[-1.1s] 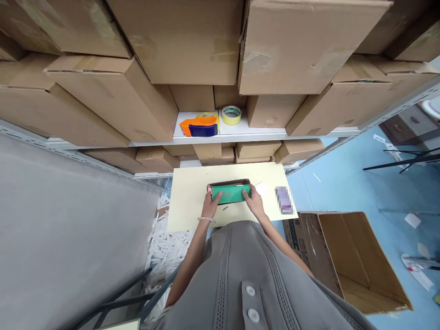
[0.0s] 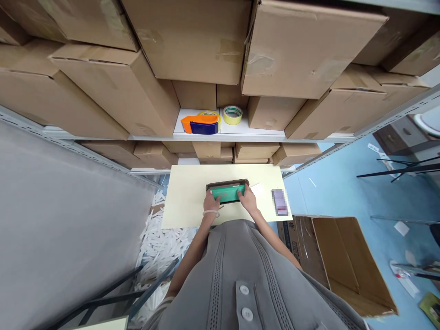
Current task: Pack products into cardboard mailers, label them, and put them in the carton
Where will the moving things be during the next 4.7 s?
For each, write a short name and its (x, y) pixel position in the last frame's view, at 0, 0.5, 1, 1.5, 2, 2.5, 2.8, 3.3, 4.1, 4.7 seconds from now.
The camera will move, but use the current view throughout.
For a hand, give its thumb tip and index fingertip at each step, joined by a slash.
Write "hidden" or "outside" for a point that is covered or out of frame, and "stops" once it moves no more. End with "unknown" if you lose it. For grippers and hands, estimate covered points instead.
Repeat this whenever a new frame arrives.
left hand: (219, 196)/(213, 190) (221, 195)/(214, 185) (213, 195)/(210, 184) (215, 209)/(213, 193) (214, 207)/(216, 195) (217, 206)/(221, 204) (219, 206)/(223, 203) (219, 203)/(222, 196) (212, 194)/(211, 192) (212, 190)/(208, 187)
right hand: (239, 191)/(244, 183) (236, 192)/(238, 183) (246, 187)/(245, 178) (242, 199)/(246, 185) (240, 201)/(243, 185) (245, 201)/(240, 197) (240, 201)/(236, 201) (233, 201)/(231, 200) (245, 191)/(243, 192) (243, 187)/(247, 185)

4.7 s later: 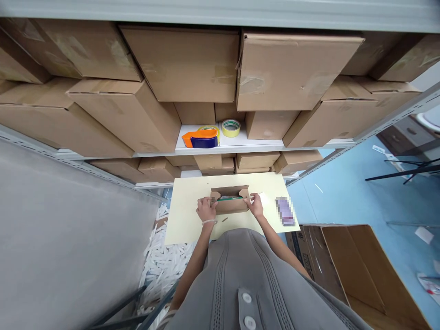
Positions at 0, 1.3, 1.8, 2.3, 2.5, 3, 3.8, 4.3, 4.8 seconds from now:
orange and blue tape dispenser: (201, 138) (201, 138) (201, 138) (201, 138) (201, 138) (200, 138) (236, 175) (240, 194) (240, 195)
left hand: (215, 202)/(210, 199) (216, 202)/(223, 191) (219, 209)/(225, 199) (234, 212)/(233, 198) (231, 211)/(233, 197) (233, 209)/(232, 195) (230, 208)/(230, 194) (229, 207)/(230, 198) (229, 191)/(229, 194)
right hand: (246, 198)/(250, 195) (238, 214)/(238, 192) (239, 212)/(237, 199) (239, 209)/(238, 198) (236, 198)/(235, 189) (204, 143)/(205, 136) (243, 168)/(241, 177) (247, 181)/(252, 194) (248, 182)/(248, 195)

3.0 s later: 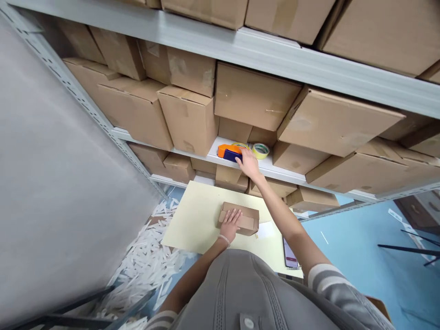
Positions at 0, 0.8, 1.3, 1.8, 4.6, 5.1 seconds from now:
orange and blue tape dispenser: (232, 152) (255, 195) (252, 216) (251, 217) (227, 210) (262, 218)
left hand: (240, 229)/(243, 215) (237, 227)/(241, 213) (238, 226)/(240, 217) (243, 209)/(242, 212) unknown
right hand: (237, 158)/(239, 151) (267, 190)/(260, 199) (264, 205)/(265, 219) (264, 206)/(260, 219) (237, 200)/(239, 207) (270, 208)/(274, 218)

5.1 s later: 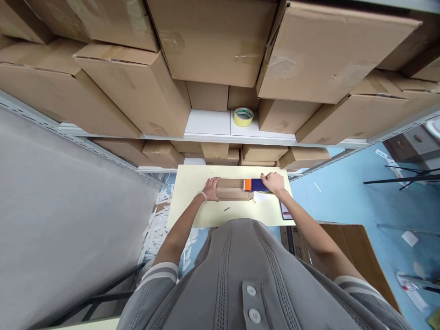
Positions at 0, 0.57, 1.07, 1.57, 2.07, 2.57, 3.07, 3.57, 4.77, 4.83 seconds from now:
small cardboard mailer box: (233, 190) (235, 190) (234, 189) (234, 190) (234, 190) (235, 190) (235, 191) (234, 190) (236, 170) (236, 170)
orange and blue tape dispenser: (256, 185) (271, 186) (263, 187) (268, 201) (283, 197) (243, 140) (215, 123) stops
left hand: (219, 201)/(221, 179) (220, 201)/(221, 178) (219, 201)/(221, 178) (220, 201)/(221, 178) (220, 201)/(221, 178) (220, 202)/(221, 179) (220, 203)/(221, 179) (221, 203)/(219, 179) (207, 182)/(205, 186) (209, 183)/(204, 185)
right hand: (262, 175)/(267, 183) (276, 178)/(279, 182) (262, 178)/(265, 180) (271, 192)/(271, 195) (290, 188)/(288, 194) (250, 135)/(245, 144) (212, 126)/(219, 122) (249, 160)/(250, 158) (273, 177)/(267, 182) (272, 178)/(268, 183)

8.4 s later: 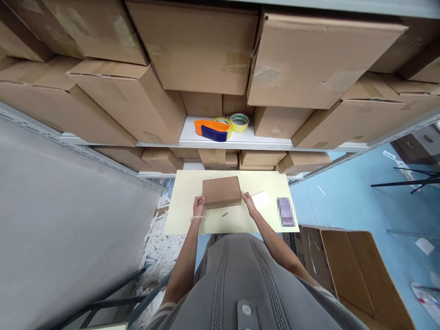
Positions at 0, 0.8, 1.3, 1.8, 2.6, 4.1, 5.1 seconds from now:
white shipping label: (261, 199) (261, 199) (264, 196) (266, 201) (253, 215) (238, 199) (232, 207)
left hand: (204, 196)/(202, 202) (206, 203)/(203, 203) (206, 203)/(203, 203) (209, 201)/(203, 199) (248, 212)/(246, 213) (231, 188)/(232, 182) (237, 199)/(247, 192)
right hand: (242, 193)/(244, 199) (252, 206)/(261, 197) (258, 205)/(258, 203) (261, 201)/(262, 203) (249, 201)/(243, 202) (246, 195)/(245, 199) (244, 198)/(241, 197)

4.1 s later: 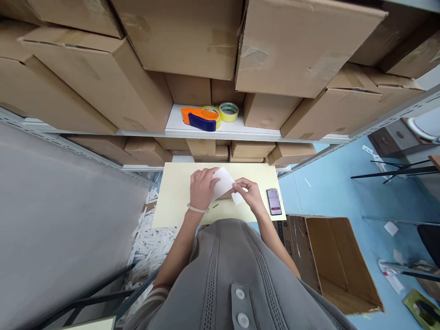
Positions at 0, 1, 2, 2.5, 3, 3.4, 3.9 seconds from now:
white shipping label: (222, 182) (227, 180) (229, 183) (229, 184) (225, 190) (215, 191) (170, 204)
left hand: (219, 178)/(220, 172) (224, 187)/(234, 179) (228, 188)/(236, 180) (230, 190)/(235, 184) (224, 189)/(225, 190) (211, 190)/(212, 189) (135, 217)/(144, 216)
right hand: (234, 183)/(234, 188) (231, 185)/(228, 185) (234, 184)/(230, 186) (232, 187)/(231, 189) (230, 190)/(229, 192) (220, 194)/(219, 196) (197, 200)/(197, 202)

